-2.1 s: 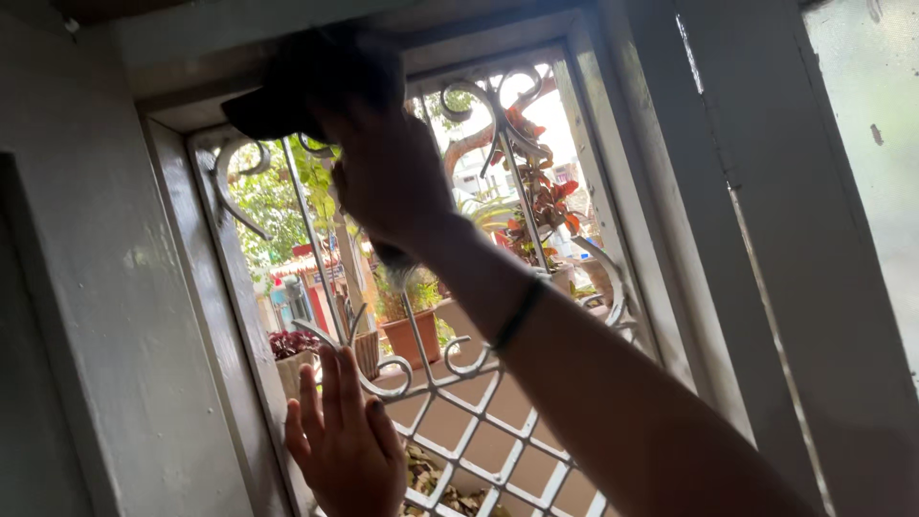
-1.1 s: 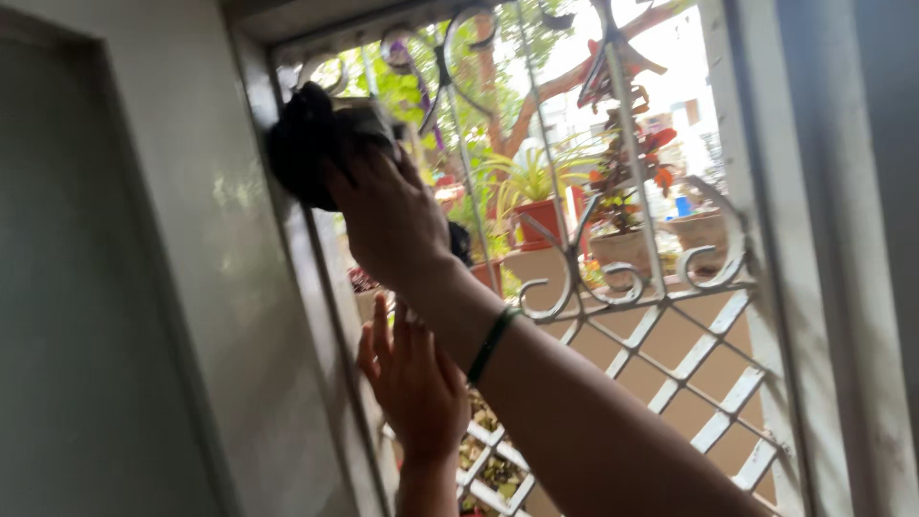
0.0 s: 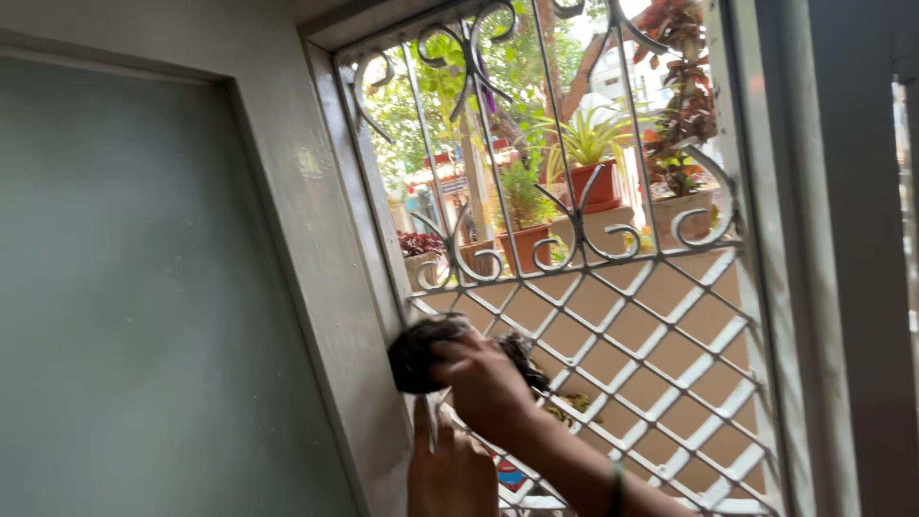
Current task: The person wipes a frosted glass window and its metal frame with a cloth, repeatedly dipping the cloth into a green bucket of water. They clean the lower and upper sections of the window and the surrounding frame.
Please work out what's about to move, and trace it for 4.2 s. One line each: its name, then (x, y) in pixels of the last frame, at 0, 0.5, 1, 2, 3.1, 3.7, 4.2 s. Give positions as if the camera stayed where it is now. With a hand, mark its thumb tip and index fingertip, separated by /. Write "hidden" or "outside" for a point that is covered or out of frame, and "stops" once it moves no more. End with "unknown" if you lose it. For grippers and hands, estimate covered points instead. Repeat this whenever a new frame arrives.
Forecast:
black and grey checked cloth: (438, 355) (328, 110) (388, 274) (429, 380) outside outside outside
left hand: (489, 448)/(477, 417) (390, 353)/(370, 284) (382, 345)/(369, 297) (400, 416)/(384, 361) outside outside outside
right hand: (456, 380)/(431, 375) (319, 143)/(318, 124) (349, 350)/(353, 305) (422, 431)/(418, 403) outside outside outside

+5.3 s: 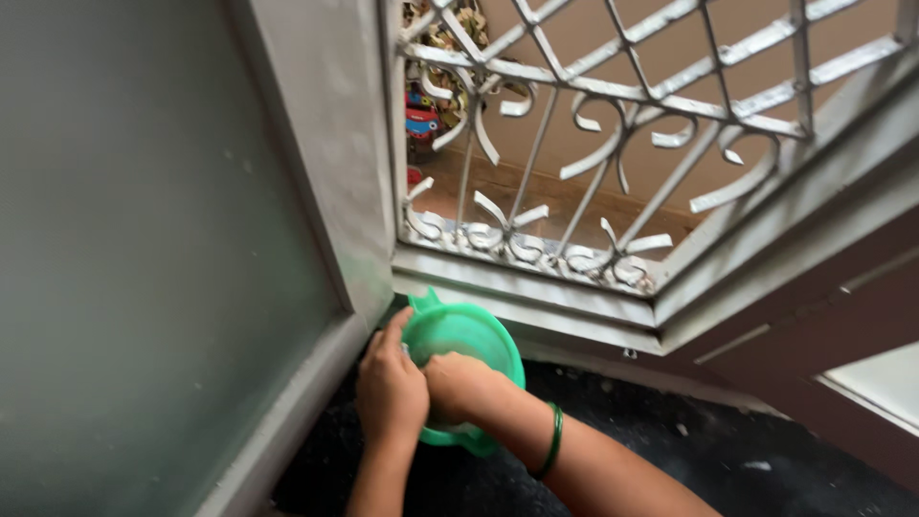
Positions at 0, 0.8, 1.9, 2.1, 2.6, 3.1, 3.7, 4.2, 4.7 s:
black and grey checked cloth: hidden (424, 399) (442, 405) (468, 384) (463, 383) (442, 369) (443, 369) (421, 348) (447, 376)
small green plastic bucket: (459, 373) (464, 400) (472, 447) stops
left hand: (401, 346)/(406, 310) (413, 347)/(425, 322) (444, 430)/(430, 340) (496, 421)/(446, 331) (459, 415)/(444, 349) (417, 356)/(409, 340) (469, 366)/(451, 349) (440, 343)/(429, 338) (427, 332)/(414, 328)
right hand: (430, 405)/(433, 401) (444, 404)/(444, 391) (455, 404)/(435, 394) (487, 375)/(468, 358) (512, 367)/(485, 360) (450, 383)/(443, 341) (458, 418)/(448, 399) (422, 393)/(436, 376) (479, 353)/(445, 351)

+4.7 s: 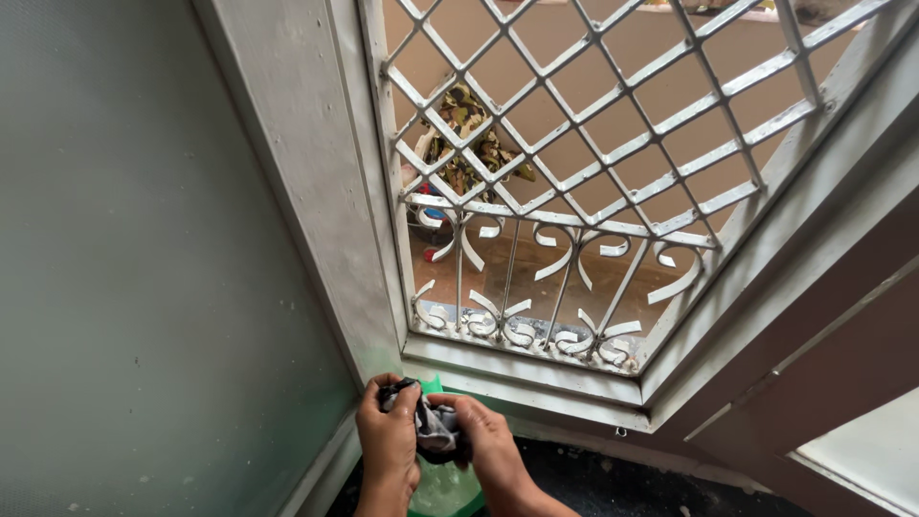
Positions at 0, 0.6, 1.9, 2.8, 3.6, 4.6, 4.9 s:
black and grey checked cloth: (431, 424) (439, 432) (441, 425) (438, 439) (411, 397) (501, 388) (480, 398)
left hand: (414, 384)/(404, 382) (440, 398)/(441, 380) (368, 398)/(408, 378) (429, 377)/(428, 385) (409, 384)/(414, 387) (498, 390)/(480, 387) (483, 398)/(455, 406)
right hand: (457, 401)/(430, 401) (436, 462)/(430, 451) (428, 485)/(421, 431) (422, 474)/(436, 476) (421, 463)/(426, 441) (495, 414)/(512, 391) (480, 430)/(487, 401)

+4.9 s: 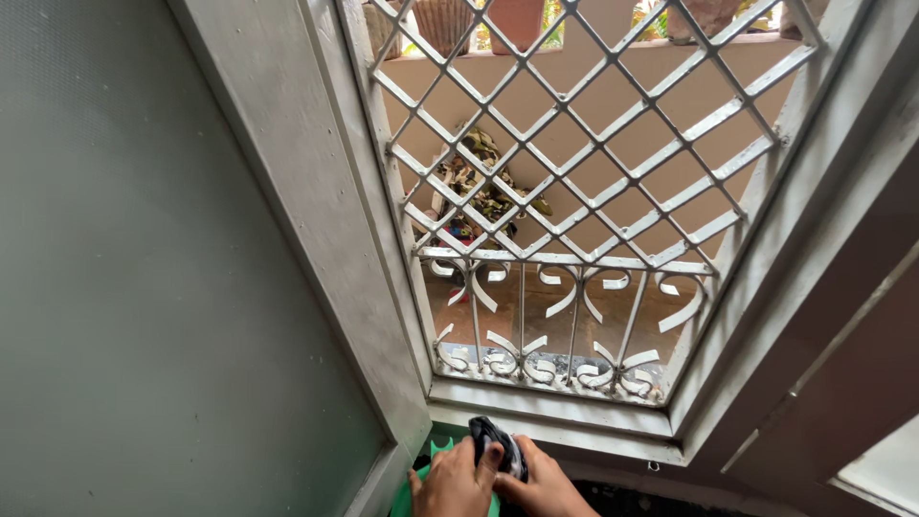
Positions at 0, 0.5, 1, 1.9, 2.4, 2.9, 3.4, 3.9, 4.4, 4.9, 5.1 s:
black and grey checked cloth: (497, 445) (534, 423) (533, 401) (581, 443) (465, 434) outside outside outside outside outside outside
small green plastic bucket: (438, 491) (438, 491) (438, 491) (438, 491) (457, 503) outside outside outside stops
grey-framed frosted glass window shutter: (165, 266) (165, 266) (165, 266) (165, 266) (165, 266) (165, 266) (165, 266) (165, 266) (122, 419) (177, 364) (177, 402)
left hand: (497, 445)/(473, 454) (474, 395)/(485, 401) (461, 372)/(460, 359) (471, 479)/(465, 445) (437, 508)/(433, 472) outside outside outside outside outside outside
right hand: (499, 478)/(506, 449) (575, 445)/(558, 404) (563, 405)/(568, 392) (606, 483)/(592, 421) (482, 484)/(467, 455) outside outside outside outside outside outside

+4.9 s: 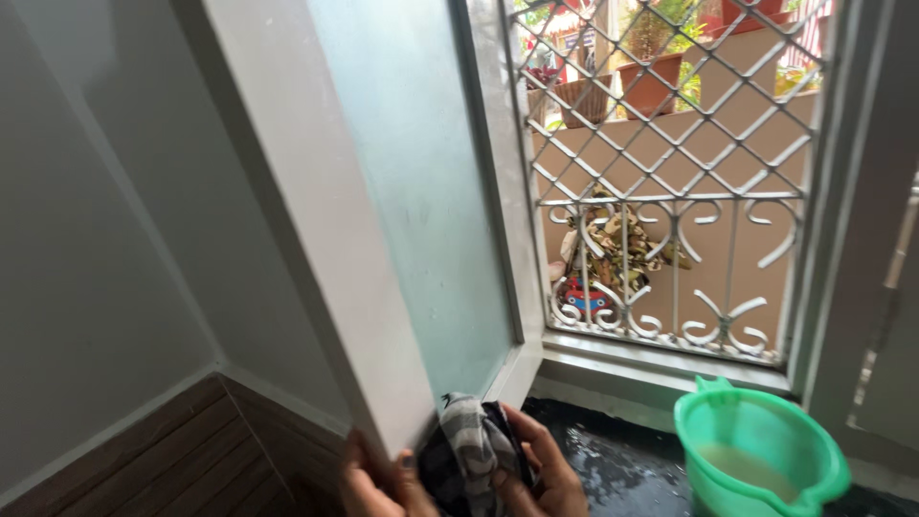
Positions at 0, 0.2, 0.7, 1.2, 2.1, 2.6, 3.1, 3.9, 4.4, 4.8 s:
black and grey checked cloth: (471, 457) (544, 463) outside outside outside outside (753, 360) (832, 269) (858, 271) (864, 334)
small green plastic bucket: (758, 457) (758, 457) (761, 488) (789, 478) outside outside stops
grey-framed frosted glass window shutter: (409, 208) (421, 209) (496, 242) (496, 242) (496, 242) (496, 242) (545, 191) (673, 118) (700, 102) (710, 106)
left hand: (404, 443)/(349, 434) (478, 449)/(415, 430) (763, 500)/(683, 455) (818, 498)/(738, 455) outside (700, 412)/(693, 371) (656, 390)/(626, 348) (729, 277)/(750, 233) (785, 219)/(826, 169) (771, 246)/(829, 202)
right hand: (496, 467)/(503, 405) (584, 467)/(583, 405) outside outside outside outside (768, 386)/(791, 307) (830, 283)/(845, 256) (895, 275)/(905, 237) outside/(886, 298)

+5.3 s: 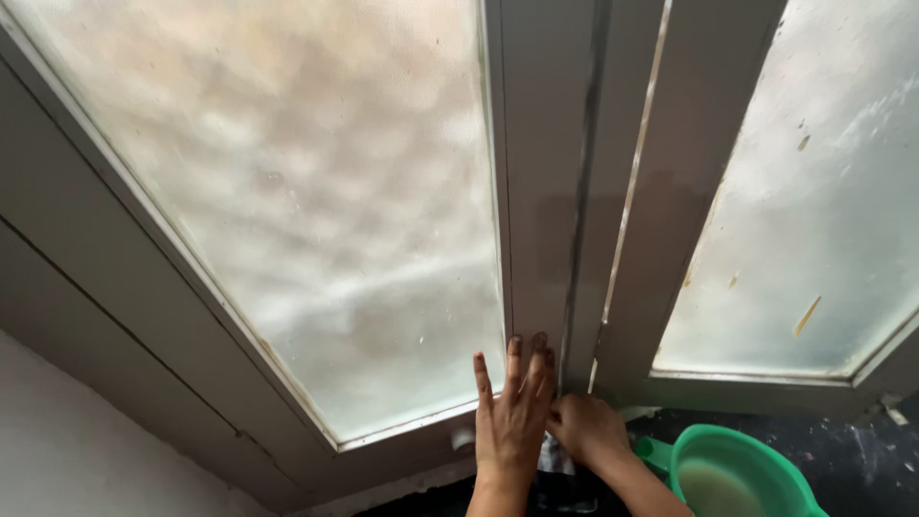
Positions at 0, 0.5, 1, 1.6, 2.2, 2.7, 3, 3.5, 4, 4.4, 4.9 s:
black and grey checked cloth: (560, 457) (552, 446) outside hidden outside hidden hidden hidden hidden hidden hidden
left hand: (529, 408)/(546, 352) (530, 396)/(543, 345) outside outside outside unknown
right hand: (543, 419)/(559, 430) (543, 411)/(551, 411) (458, 54)/outside unknown

